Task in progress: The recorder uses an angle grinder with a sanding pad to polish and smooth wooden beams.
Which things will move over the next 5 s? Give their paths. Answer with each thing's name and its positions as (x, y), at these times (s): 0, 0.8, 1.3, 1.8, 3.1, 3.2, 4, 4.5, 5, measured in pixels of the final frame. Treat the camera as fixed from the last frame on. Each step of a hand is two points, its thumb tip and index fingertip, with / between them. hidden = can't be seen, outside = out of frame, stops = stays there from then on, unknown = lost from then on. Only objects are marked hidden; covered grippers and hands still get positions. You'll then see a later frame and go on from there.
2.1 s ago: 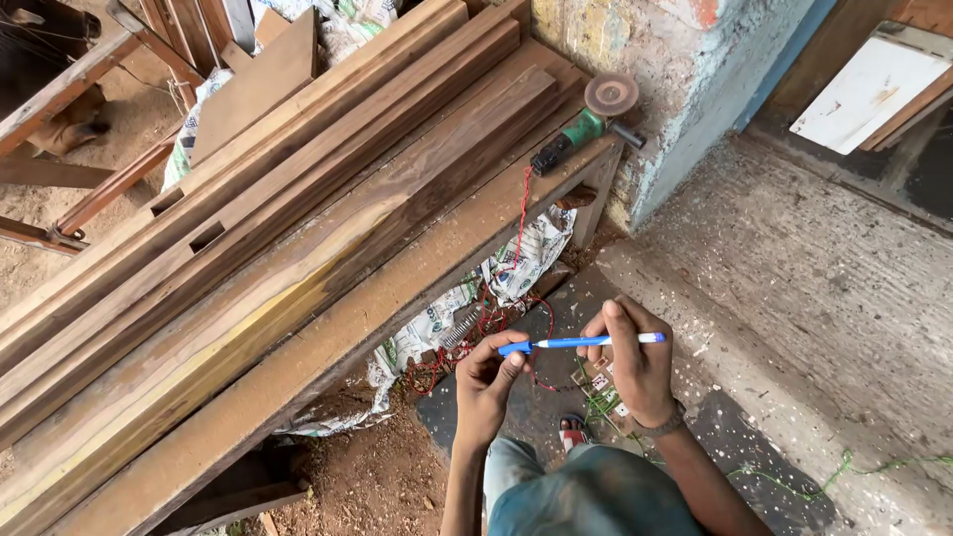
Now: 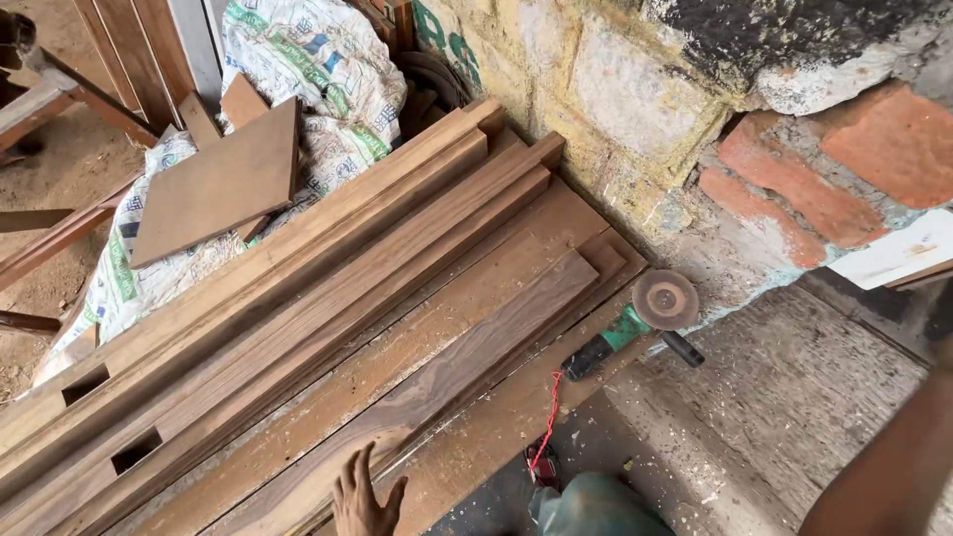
green angle grinder with blue sanding pad: (631, 323) (658, 308) (674, 388) (612, 473) (498, 511) (504, 500) (344, 529) outside outside
long wooden beam with yellow streak: (410, 405) (375, 523) outside outside outside outside outside stops
left hand: (406, 481)/(367, 444) (430, 504)/(380, 480) (432, 503)/(366, 492) (454, 534)/(401, 516) outside/(343, 502) (390, 531)/(350, 492) outside/(493, 534) outside outside
right hand: outside/(936, 236) (652, 324)/(659, 321) (676, 387)/(684, 379) (624, 463)/(631, 445) (554, 493)/(553, 473) (565, 489)/(562, 468) outside/(419, 500) outside/(373, 517) outside/(370, 523)

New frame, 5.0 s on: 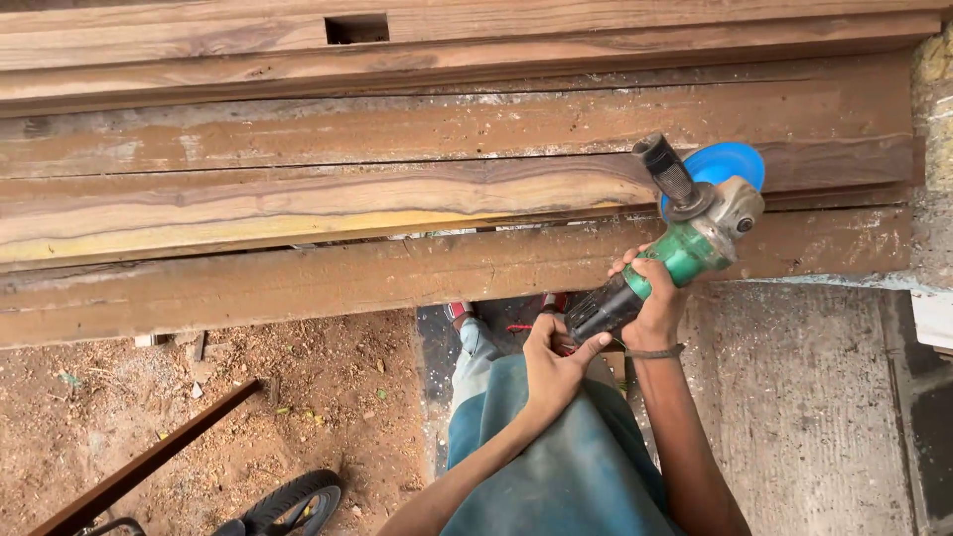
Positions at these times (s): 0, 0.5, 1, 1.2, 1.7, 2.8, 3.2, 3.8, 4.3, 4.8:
green angle grinder with blue sanding pad: (688, 238) (542, 256) (547, 283) (604, 291) (727, 310) (525, 309) (597, 316) (669, 318) (821, 318) (706, 281)
left hand: (598, 337)/(566, 343) (487, 289)/(451, 294) (508, 310)/(499, 301) (555, 317)/(546, 310) (656, 320)/(645, 312) (484, 330)/(468, 333) (537, 328)/(528, 326) (611, 318)/(594, 308) (746, 309)/(731, 293) (636, 292)/(631, 279)
right hand: (640, 261)/(646, 249) (536, 305)/(541, 301) (567, 307)/(572, 301) (625, 316)/(627, 312) (750, 330)/(735, 318) (538, 336)/(554, 326) (608, 337)/(613, 326) (688, 338)/(683, 325) (852, 337)/(823, 326) (732, 308)/(714, 292)

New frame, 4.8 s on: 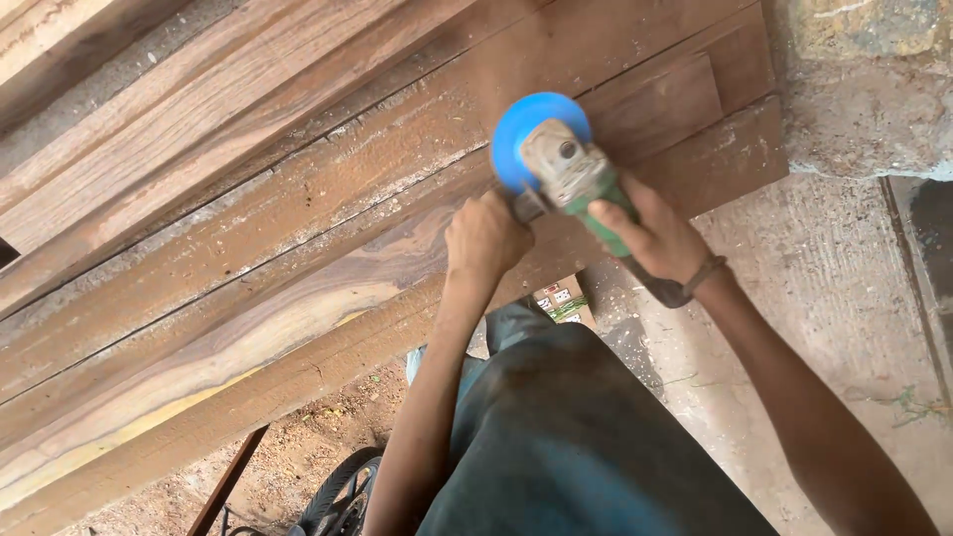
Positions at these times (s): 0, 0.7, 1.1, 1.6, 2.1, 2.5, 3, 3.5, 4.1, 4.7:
green angle grinder with blue sanding pad: (572, 176) (579, 228) (747, 122) (581, 213) (417, 351) (292, 435) (502, 262) (351, 303) (160, 466) (433, 308)
left hand: (516, 225)/(507, 211) (538, 271)/(522, 271) (665, 149)/(651, 144) (523, 260)/(520, 256) (403, 378)/(397, 383) (312, 469)/(312, 456) (462, 275)/(466, 274) (348, 346)/(333, 339) (208, 489)/(204, 486) (418, 311)/(407, 297)
right hand: (598, 206)/(586, 184) (613, 258)/(611, 232) (781, 135)/(748, 133) (601, 243)/(597, 214) (415, 396)/(429, 357) (291, 485)/(320, 432) (500, 299)/(506, 268) (352, 339)/(385, 318) (138, 518)/(175, 461) (418, 339)/(439, 338)

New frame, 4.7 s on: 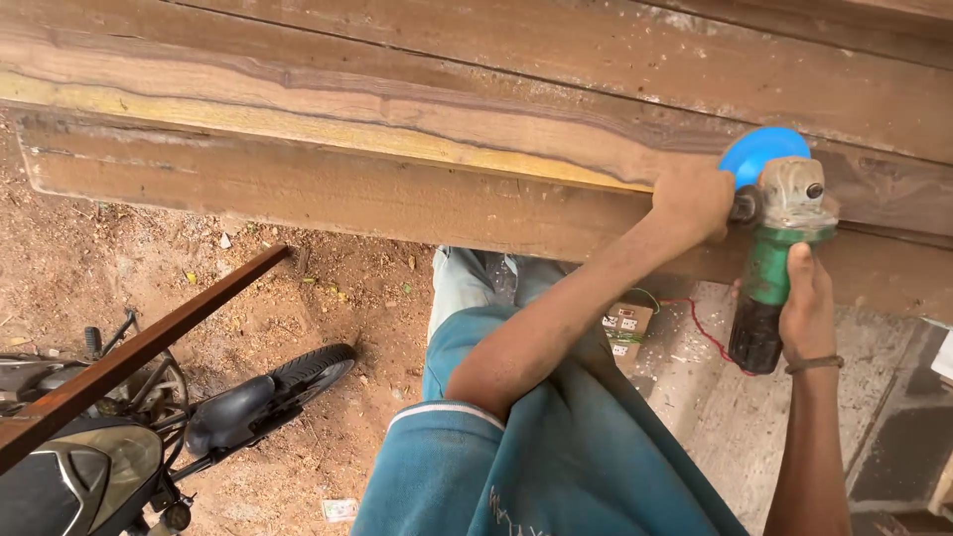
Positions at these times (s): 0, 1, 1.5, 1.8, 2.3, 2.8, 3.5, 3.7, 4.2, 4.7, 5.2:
green angle grinder with blue sanding pad: (782, 231) (249, 140) (526, 200) (617, 202) (324, 105) (60, 68) (354, 166) (443, 173) (217, 112) outside (60, 131)
left hand: (706, 223)/(707, 205) (227, 200)/(221, 191) (460, 218)/(450, 210) (555, 179)/(551, 176) (284, 132)/(281, 114) (42, 129)/(37, 119) (299, 195)/(292, 181) (391, 178)/(388, 154) (179, 148)/(174, 133) outside (46, 172)/(27, 169)
right hand: (809, 243)/(762, 257) (238, 175)/(301, 170) (523, 233)/(536, 224) (611, 225)/(610, 229) (288, 118)/(329, 147) outside/(94, 102) (330, 189)/(371, 192) (436, 193)/(447, 218) (182, 134)/(244, 153) outside outside/(80, 141)

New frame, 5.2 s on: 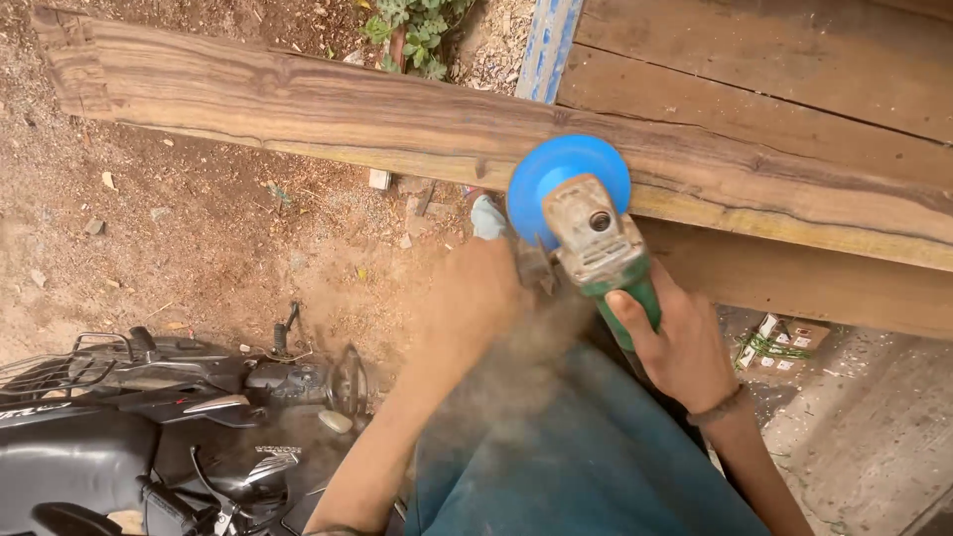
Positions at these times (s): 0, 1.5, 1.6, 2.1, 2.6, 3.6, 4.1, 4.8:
green angle grinder with blue sanding pad: (596, 250) (398, 168) (350, 157) (253, 132) (290, 162) (226, 206) (562, 267) (886, 351)
left hand: (535, 278)/(498, 269) (348, 227)/(335, 211) (307, 225)/(295, 209) (244, 212)/(230, 205) (266, 209)/(258, 209) (232, 265)/(224, 269) (505, 296)/(486, 281) (794, 327)/(787, 315)
right hand: (611, 293)/(623, 264) (402, 195)/(433, 186) (357, 187)/(394, 179) (253, 175)/(305, 157) (320, 230)/(339, 158) (255, 254)/(258, 183) (574, 340)/(599, 282) (911, 414)/(911, 379)

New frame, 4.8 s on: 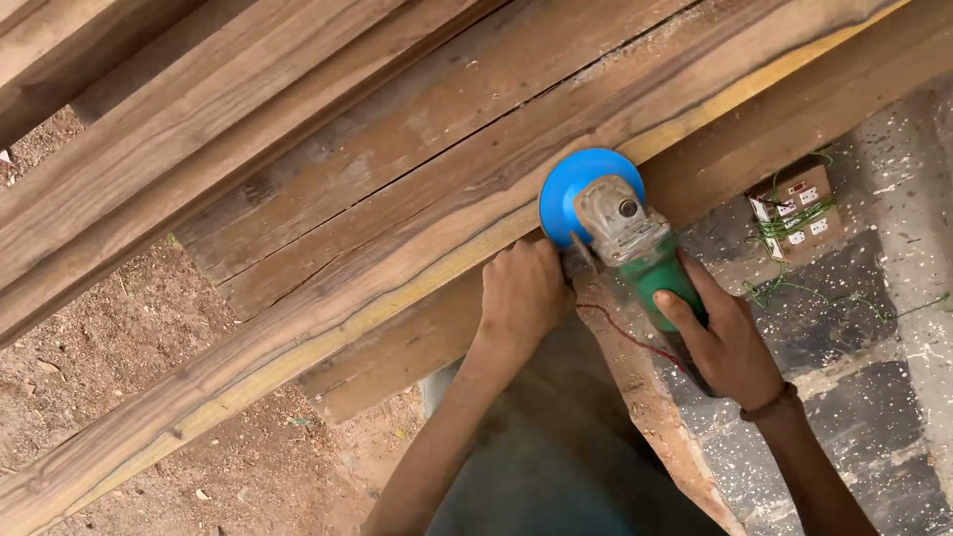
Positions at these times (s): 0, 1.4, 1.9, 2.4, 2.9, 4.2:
green angle grinder with blue sanding pad: (628, 241) (400, 303) (701, 127) outside outside outside
long wooden beam with yellow streak: (447, 246) (447, 246) (447, 246) (447, 246) (447, 246) (638, 53)
left hand: (559, 277)/(545, 273) (402, 352)/(387, 359) (650, 181)/(629, 172) outside (945, 50)/outside (728, 49)/outside
right hand: (662, 294)/(667, 247) (464, 332)/(446, 272) (770, 160)/(761, 127) outside (946, 127)/(943, 120) outside

